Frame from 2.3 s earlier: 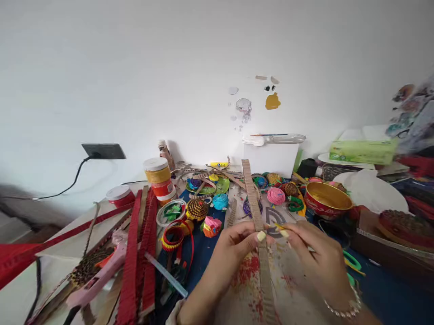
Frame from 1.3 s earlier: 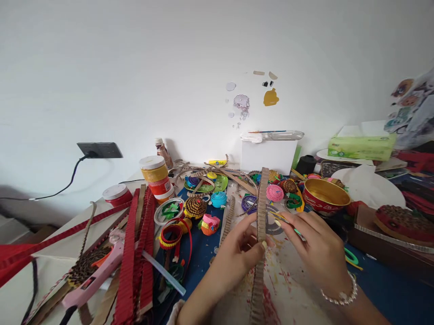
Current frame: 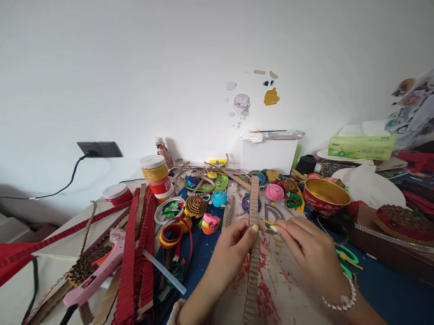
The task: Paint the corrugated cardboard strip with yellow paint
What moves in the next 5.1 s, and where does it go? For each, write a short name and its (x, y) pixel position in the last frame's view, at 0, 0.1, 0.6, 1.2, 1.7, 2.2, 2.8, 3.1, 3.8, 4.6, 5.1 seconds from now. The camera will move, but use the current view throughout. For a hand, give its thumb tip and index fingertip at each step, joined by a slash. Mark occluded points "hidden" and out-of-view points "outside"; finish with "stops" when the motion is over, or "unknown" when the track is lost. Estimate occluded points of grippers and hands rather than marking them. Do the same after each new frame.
brown corrugated cardboard strip: (255, 248) (256, 249) (258, 248) (257, 249) (254, 248) (254, 248) (251, 251) (251, 250) (244, 247) (253, 237) (255, 239)
yellow tweezers: (277, 227) (284, 221) (279, 229) (277, 229) (278, 231) (282, 233) (275, 232) (275, 231) (270, 233) (272, 238) (272, 238)
left hand: (263, 225)/(269, 234) (263, 226)/(269, 235) (268, 232)/(270, 234) (265, 231)/(266, 233) (263, 230)/(264, 235) (262, 231)/(262, 232) (258, 231)/(252, 234) (259, 229)/(254, 232) (246, 234)/(238, 210) (250, 247)/(257, 227) (252, 247)/(256, 229)
right hand: (280, 226)/(276, 228) (284, 221)/(280, 226) (277, 230)/(273, 228) (277, 231)/(275, 225) (277, 229)/(274, 236) (273, 228)/(278, 245) (274, 232)/(273, 237) (277, 228)/(275, 236) (277, 233)/(268, 229) unknown

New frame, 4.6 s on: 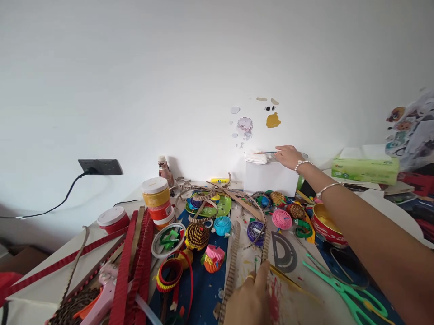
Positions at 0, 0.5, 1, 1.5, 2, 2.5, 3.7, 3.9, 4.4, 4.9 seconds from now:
brown corrugated cardboard strip: (263, 275) (265, 277) (254, 280) (255, 269) (256, 271) (256, 276) (262, 309) stops
blue-handled paintbrush: hidden hidden (295, 132) (278, 147) (273, 150) (266, 153) (279, 272) (278, 271) (278, 274) (284, 255)
left hand: (261, 291)/(267, 262) (263, 290)/(266, 264) (253, 276)/(252, 242) (257, 281)/(255, 247) (257, 285)/(256, 249) (254, 285)/(254, 246) (252, 248)/(256, 257) (254, 250)/(258, 258) (255, 251)/(257, 257) (234, 238)/(246, 238)

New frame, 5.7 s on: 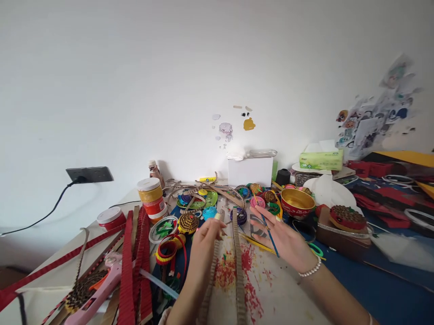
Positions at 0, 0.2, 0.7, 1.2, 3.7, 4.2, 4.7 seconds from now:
blue-handled paintbrush: (269, 232) (264, 227) (238, 216) (229, 213) (198, 207) (194, 213) (196, 208)
white tissue: (237, 153) (237, 153) (237, 153) (237, 153) (227, 164) (232, 223) (233, 229)
left hand: (223, 217)/(225, 231) (264, 250)/(263, 259) (260, 246)/(253, 258) (250, 239)/(252, 245) (214, 225)/(218, 235) (215, 226)/(210, 236) (222, 229)/(205, 243)
right hand: (275, 215)/(259, 207) (289, 212)/(259, 207) (307, 209)/(263, 200) (296, 215)/(259, 208) (241, 156)/(240, 149) (251, 215)/(250, 199) (245, 222)/(242, 209)

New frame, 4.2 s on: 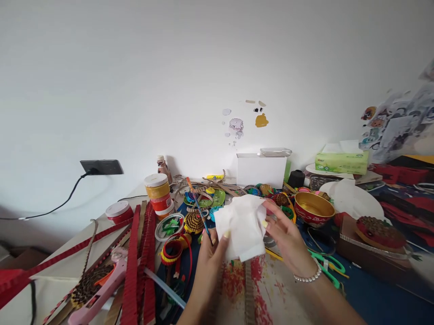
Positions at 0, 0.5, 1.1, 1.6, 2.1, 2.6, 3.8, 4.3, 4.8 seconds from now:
blue-handled paintbrush: (201, 214) (204, 209) (203, 208) (216, 212) (253, 219) (261, 232) (219, 208) stops
white tissue: (241, 227) (242, 234) (244, 229) (244, 234) (257, 223) (267, 214) (248, 164) (253, 146) (251, 151)
left hand: (224, 230)/(218, 241) (232, 234)/(213, 248) (229, 233)/(212, 248) (234, 236)/(218, 251) (243, 243)/(246, 263) (249, 254)/(252, 272) (218, 228)/(223, 249) (218, 234)/(226, 257) (219, 234)/(225, 256)
right hand: (264, 221)/(262, 202) (257, 227)/(253, 212) (264, 226)/(252, 219) (259, 226)/(253, 215) (261, 226)/(271, 206) (277, 217)/(286, 199) (257, 155)/(254, 155) (259, 135)/(257, 135) (256, 142)/(259, 140)

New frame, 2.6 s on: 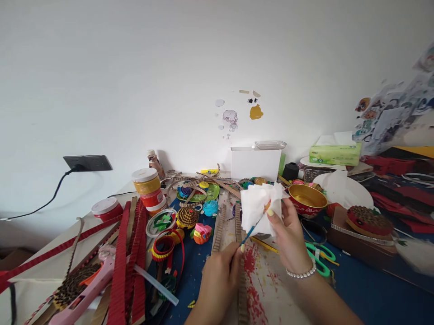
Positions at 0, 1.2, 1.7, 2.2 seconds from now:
blue-handled paintbrush: (254, 226) (211, 203) stops
white tissue: (260, 207) (241, 157) (247, 139) (245, 144)
left hand: (242, 247)/(245, 266) (209, 223)/(215, 244) (208, 229)/(217, 252) (209, 230)/(217, 251)
right hand: (269, 209)/(280, 191) (251, 148)/(248, 148) (253, 127)/(251, 127) (250, 135)/(253, 133)

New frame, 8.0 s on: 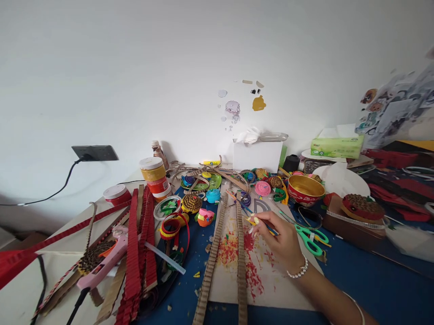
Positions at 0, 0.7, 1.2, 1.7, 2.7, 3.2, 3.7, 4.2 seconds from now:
blue-handled paintbrush: (252, 216) (272, 198) (262, 193) (261, 194) (266, 193) (265, 194) (268, 185) (269, 185)
right hand: (258, 222)/(252, 221) (279, 198)/(271, 199) (261, 218)/(255, 204) (266, 223)/(254, 204) (273, 219)/(258, 201) (268, 217)/(257, 199) (267, 211)/(262, 196) (268, 210)/(263, 195)

